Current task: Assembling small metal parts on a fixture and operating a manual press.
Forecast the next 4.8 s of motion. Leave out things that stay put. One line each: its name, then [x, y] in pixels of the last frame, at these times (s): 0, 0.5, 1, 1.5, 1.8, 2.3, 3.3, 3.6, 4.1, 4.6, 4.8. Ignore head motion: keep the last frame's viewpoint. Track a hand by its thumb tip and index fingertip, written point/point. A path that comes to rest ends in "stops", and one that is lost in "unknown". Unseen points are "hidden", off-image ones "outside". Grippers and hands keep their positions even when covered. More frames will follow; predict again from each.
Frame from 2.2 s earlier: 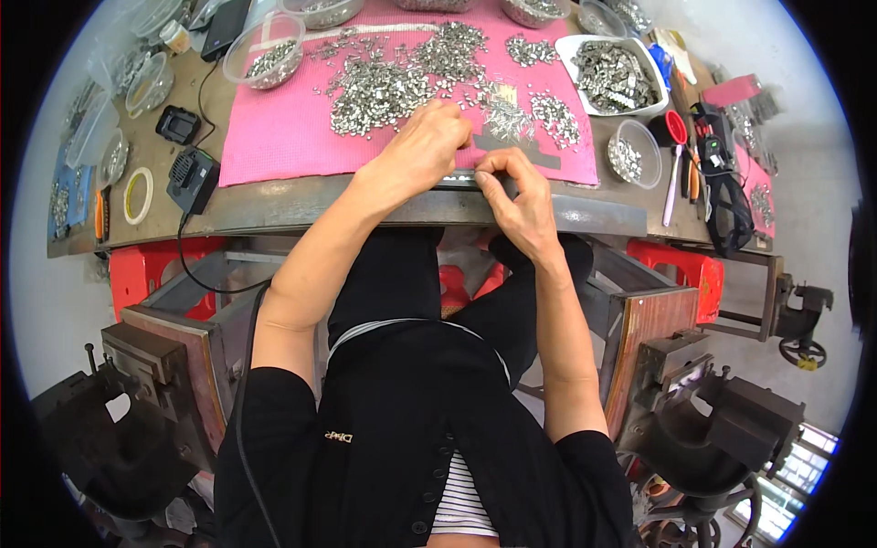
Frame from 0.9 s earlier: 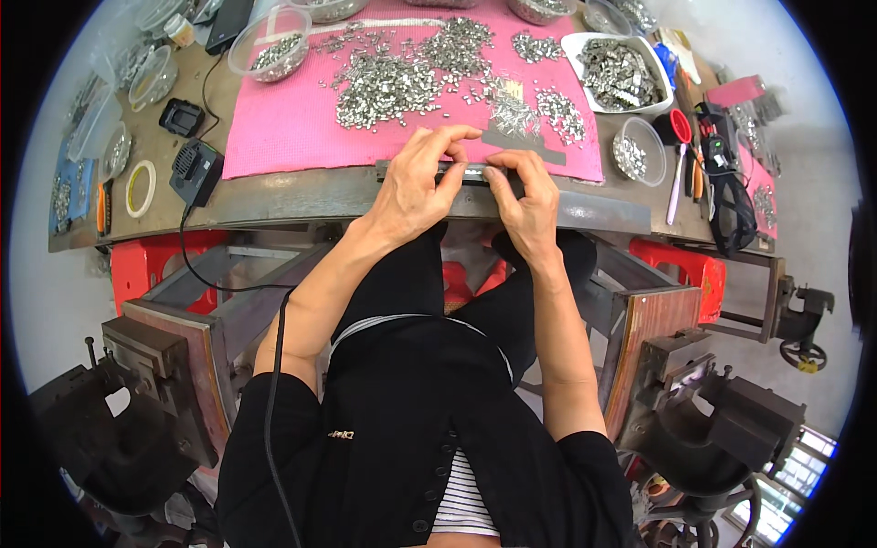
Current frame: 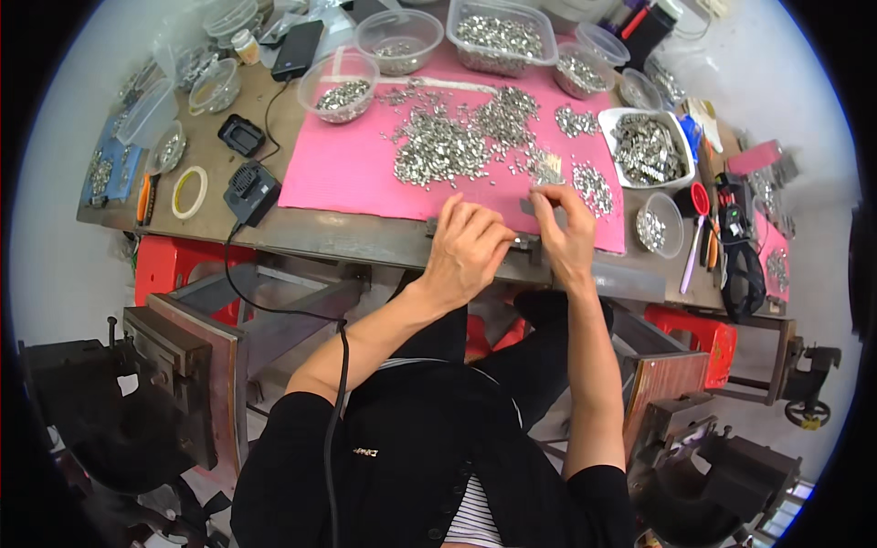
small silver metal link: hidden hidden hidden hidden hidden hidden hidden hidden [502, 209] [483, 232] [480, 231]
left hand: [504, 243]/[508, 233] [414, 125]/[428, 103] [426, 122]/[427, 113] [478, 174]/[479, 169] [476, 176]/[482, 171] [443, 194]/[441, 189] [434, 202]/[429, 198] [442, 199]/[440, 194] [444, 190]/[447, 186] [448, 196]/[446, 190] [449, 198]/[447, 193]
right hand: [534, 195]/[534, 188] [439, 119]/[440, 112] [455, 121]/[461, 120] [506, 209]/[510, 201] [507, 197]/[513, 191] [484, 230]/[487, 223] [498, 206]/[506, 202] [496, 209]/[500, 205] [504, 211]/[507, 207] [488, 233]/[493, 227] [487, 232]/[492, 227]

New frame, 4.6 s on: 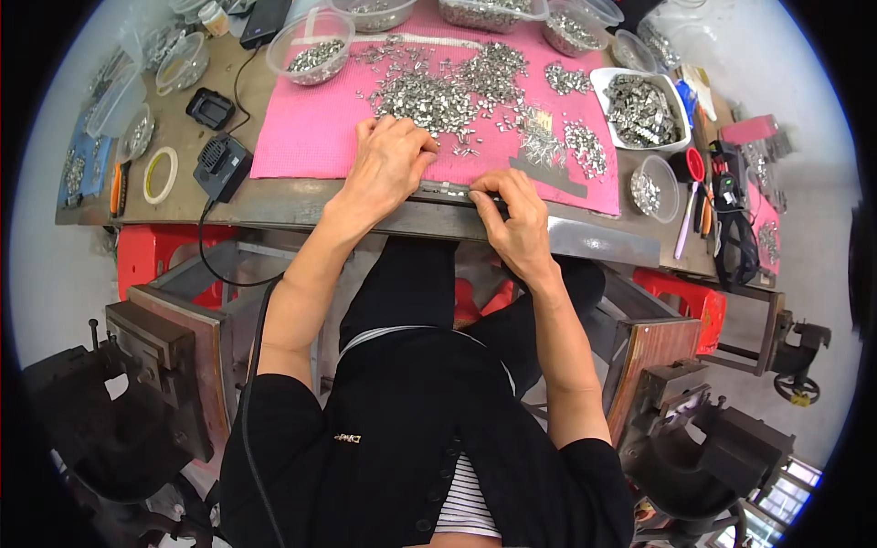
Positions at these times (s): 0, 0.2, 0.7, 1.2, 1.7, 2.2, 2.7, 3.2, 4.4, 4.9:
small silver metal link: hidden [440, 155] [455, 189] [456, 186] hidden hidden hidden hidden hidden hidden
small silver metal link: hidden hidden hidden hidden hidden hidden hidden [455, 147] [482, 190] [483, 195]
left hand: [431, 156]/[429, 149] [432, 158]/[430, 152] [443, 188]/[442, 180] [446, 189]/[443, 182] [455, 200]/[456, 190] [448, 166]/[449, 151] [439, 152]/[435, 147] [446, 149]/[441, 142] [472, 191]/[471, 184] [473, 194]/[471, 187]
right hand: [476, 194]/[481, 187] [474, 192]/[479, 187] [474, 194]/[476, 189] [477, 163]/[480, 156] [481, 158]/[491, 160] [480, 189]/[484, 185] [476, 195]/[480, 190] [463, 146]/[473, 144] [489, 196]/[494, 190] [491, 166]/[487, 157]

